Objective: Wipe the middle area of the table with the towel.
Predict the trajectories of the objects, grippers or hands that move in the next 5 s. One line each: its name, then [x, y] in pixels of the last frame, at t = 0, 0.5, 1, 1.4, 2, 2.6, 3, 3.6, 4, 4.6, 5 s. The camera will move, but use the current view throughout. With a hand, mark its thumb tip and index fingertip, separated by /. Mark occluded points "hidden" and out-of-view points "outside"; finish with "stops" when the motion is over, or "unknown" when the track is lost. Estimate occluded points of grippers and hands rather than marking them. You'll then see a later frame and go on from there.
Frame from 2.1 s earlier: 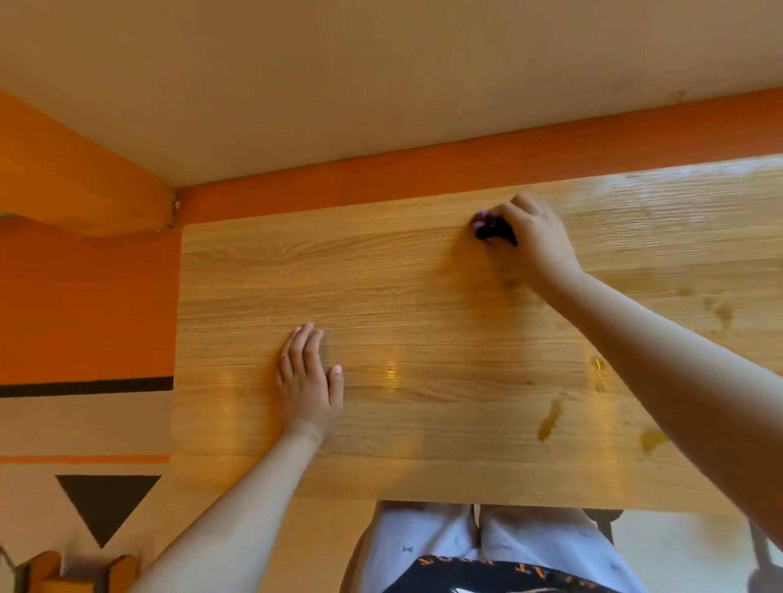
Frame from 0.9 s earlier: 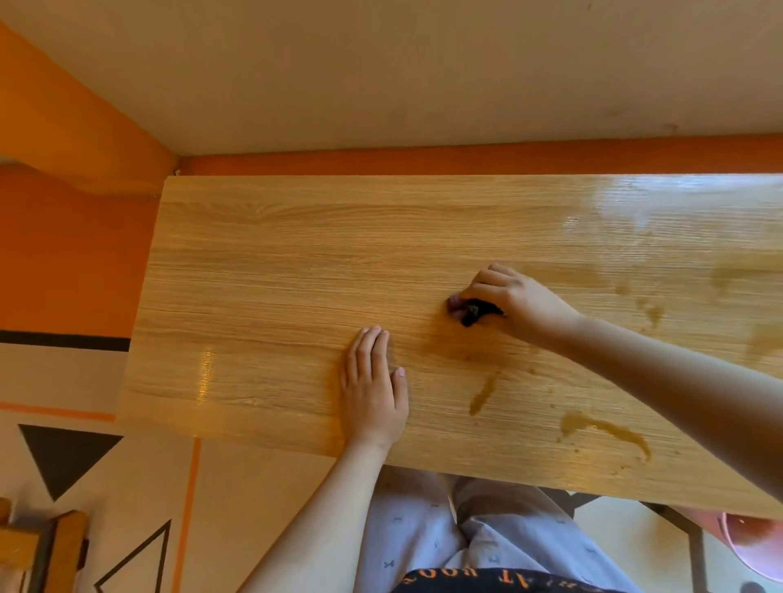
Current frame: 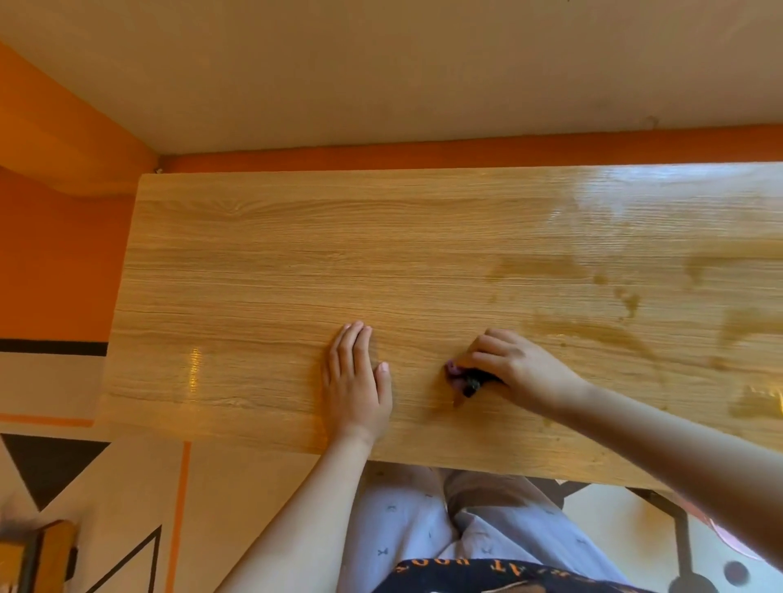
purple towel with black trim: [466, 378] [459, 348] [502, 372] [450, 445] [554, 437] [530, 410] [682, 413] [584, 394] [617, 327] [527, 278] [514, 269]
right hand: [475, 384]/[459, 367] [460, 359]/[460, 335] [495, 383]/[499, 358] [445, 464]/[453, 436] [535, 419]/[554, 444] [517, 400]/[531, 415] [676, 397]/[687, 414] [574, 398]/[593, 405] [606, 331]/[619, 320] [519, 282]/[532, 280] [506, 270]/[522, 270]

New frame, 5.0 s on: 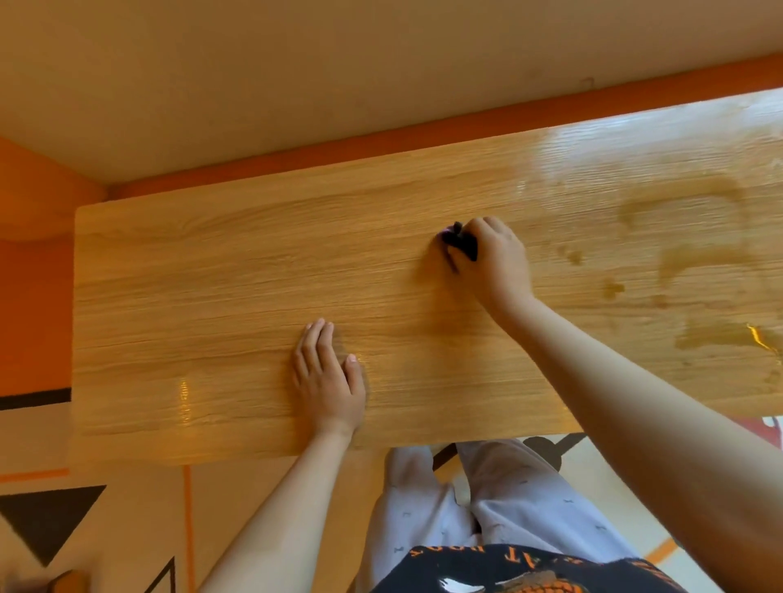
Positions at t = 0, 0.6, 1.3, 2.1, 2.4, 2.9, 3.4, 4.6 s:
purple towel with black trim: [459, 242] [570, 166] [510, 135] [695, 105] [563, 162] [696, 177] [621, 227] [572, 327]
left hand: [348, 355]/[329, 328] [347, 354]/[328, 326] [346, 354]/[327, 327] [488, 299]/[470, 267] stops
right hand: [451, 244]/[467, 242] [564, 172]/[577, 167] [507, 134]/[516, 129] [697, 104]/[708, 101] [559, 163]/[570, 157] [697, 179]/[711, 180] [615, 232]/[629, 231] [567, 332]/[578, 329]

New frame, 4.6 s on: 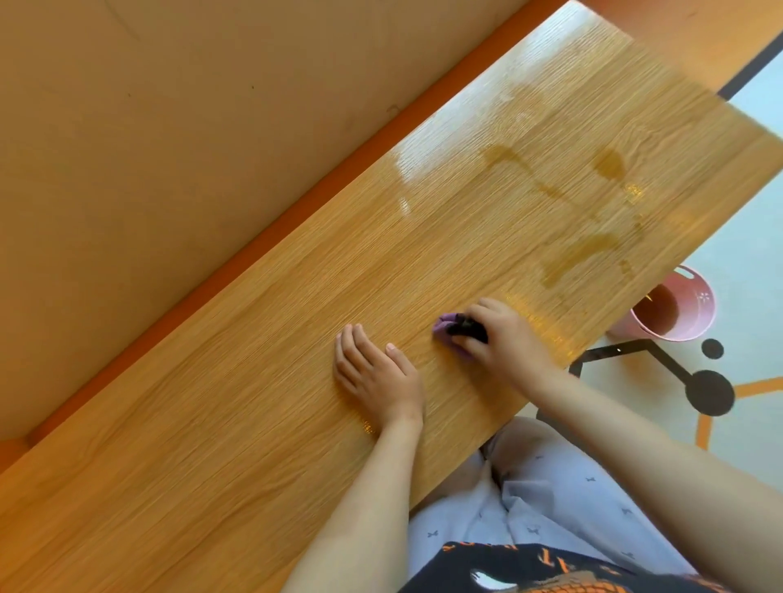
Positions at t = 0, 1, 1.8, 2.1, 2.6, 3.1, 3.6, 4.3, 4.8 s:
purple towel with black trim: [458, 330] [587, 280] [578, 343] [478, 431] [626, 287] [636, 264] [691, 167] [636, 146] [520, 245]
left hand: [387, 348]/[358, 330] [385, 347]/[357, 330] [385, 349]/[357, 332] [384, 347]/[357, 330] [426, 333]/[397, 307] [471, 294]/[441, 271] stops
right hand: [456, 337]/[463, 328] [583, 283]/[595, 280] [571, 346]/[584, 348] [473, 439]/[491, 438] [621, 291]/[631, 288] [632, 269]/[647, 267] [689, 170]/[696, 169] [638, 151]/[642, 145] [522, 253]/[524, 242]

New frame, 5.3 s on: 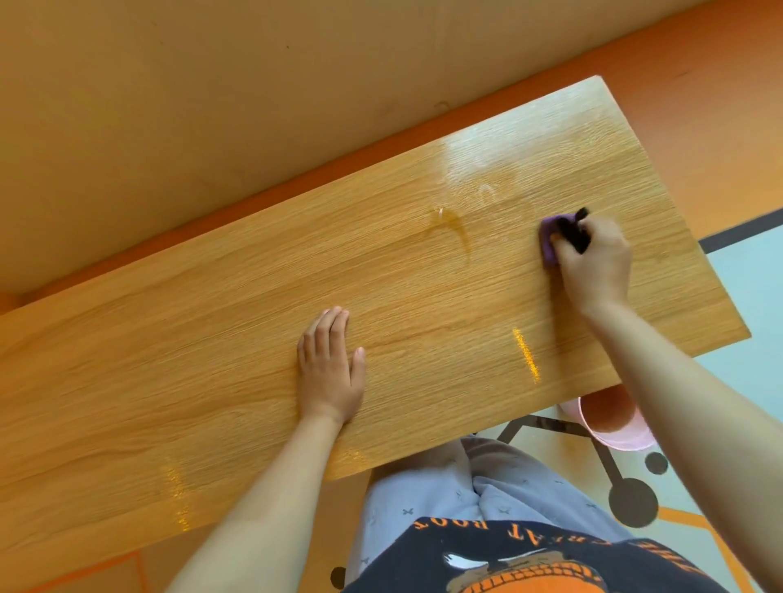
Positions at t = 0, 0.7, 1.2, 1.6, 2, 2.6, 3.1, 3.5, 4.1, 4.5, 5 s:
purple towel with black trim: [562, 235] [554, 188] [416, 219] [497, 167] [424, 166] [376, 169] [548, 94] [506, 110] [560, 255] [601, 358] [627, 357]
left hand: [358, 348]/[344, 316] [359, 348]/[344, 315] [358, 348]/[343, 316] [359, 348]/[344, 314] [359, 348]/[345, 314] [361, 343]/[343, 311] [426, 267]/[408, 241] [428, 266]/[409, 237] [426, 264]/[411, 236] [429, 265]/[411, 235] [454, 277]/[440, 242]
right hand: [558, 238]/[569, 235] [552, 187]/[566, 185] [415, 225]/[423, 220] [495, 167]/[509, 164] [425, 169]/[432, 165] [374, 168]/[382, 161] [545, 91]/[556, 88] [506, 116]/[509, 107] [560, 263]/[559, 252] [606, 367]/[603, 349] [625, 363]/[639, 365]

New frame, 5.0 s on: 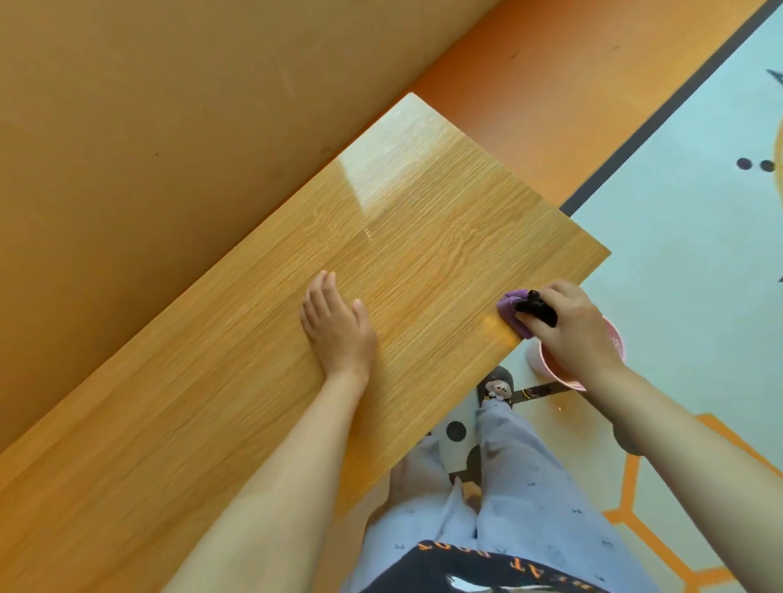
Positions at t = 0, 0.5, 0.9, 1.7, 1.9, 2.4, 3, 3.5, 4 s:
purple towel with black trim: [522, 311] [528, 286] [558, 208] [516, 175] [433, 228] [478, 145] [446, 117] [362, 151] [409, 105]
left hand: [353, 302]/[329, 277] [391, 304]/[364, 281] stops
right hand: [523, 316]/[534, 313] [532, 292]/[534, 277] [559, 210]/[570, 210] [515, 178]/[520, 176] [436, 236]/[440, 227] [477, 145]/[485, 146] [445, 116]/[453, 117] [364, 151]/[369, 147] [411, 101]/[415, 100]

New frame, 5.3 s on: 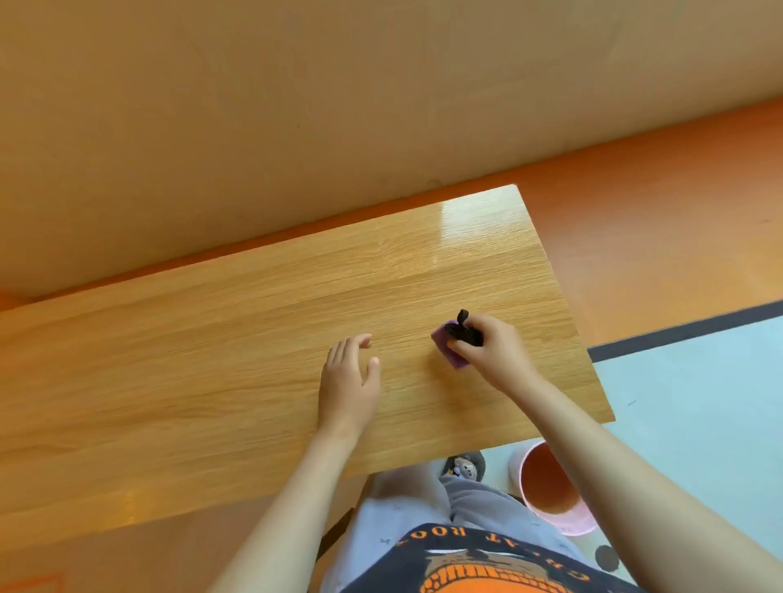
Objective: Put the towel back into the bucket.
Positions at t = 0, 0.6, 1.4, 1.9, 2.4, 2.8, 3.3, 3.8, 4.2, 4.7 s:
purple towel with black trim: [455, 340] [426, 420] [378, 407] [432, 400] [602, 485] [763, 568] [782, 565] [648, 497] [548, 479] [520, 461]
left hand: [371, 358]/[370, 338] [427, 448]/[426, 406] [308, 409]/[299, 408] [387, 396]/[395, 391] [599, 437]/[599, 436] [720, 506]/[738, 521] [777, 515]/[741, 500] [622, 495]/[620, 468] [529, 477]/[536, 468] [505, 464]/[513, 457]
right hand: [455, 343]/[457, 344] [425, 411]/[423, 412] [397, 393]/[399, 370] [466, 393]/[461, 380] [648, 492]/[615, 470] outside outside [682, 532]/[685, 495] [564, 501]/[568, 486] [530, 471]/[534, 462]

